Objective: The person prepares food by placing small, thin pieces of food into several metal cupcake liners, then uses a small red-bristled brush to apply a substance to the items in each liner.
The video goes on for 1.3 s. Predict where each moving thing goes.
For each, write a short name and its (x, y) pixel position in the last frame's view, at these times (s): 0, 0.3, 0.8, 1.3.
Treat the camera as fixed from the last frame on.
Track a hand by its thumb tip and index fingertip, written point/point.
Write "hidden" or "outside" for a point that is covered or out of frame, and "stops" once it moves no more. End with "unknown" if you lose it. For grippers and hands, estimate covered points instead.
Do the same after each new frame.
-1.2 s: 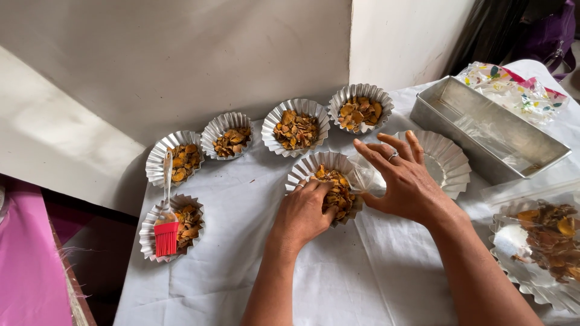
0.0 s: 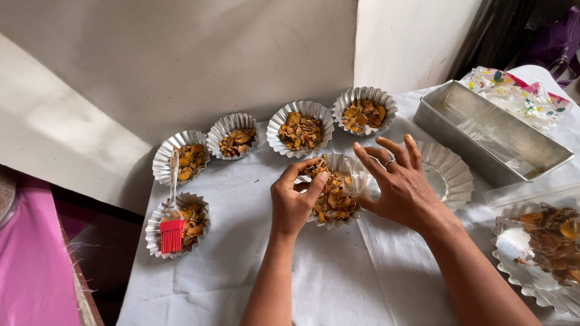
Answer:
handful of dried orange-brown slices: (314, 169) (315, 167) (324, 174) (325, 180)
left hand: (324, 173)/(316, 159) (325, 169)/(313, 154) (337, 173)/(324, 157) (332, 175)/(333, 164)
right hand: (359, 200)/(354, 146) (351, 200)/(351, 149) (348, 200)/(351, 149) (345, 202)/(350, 150)

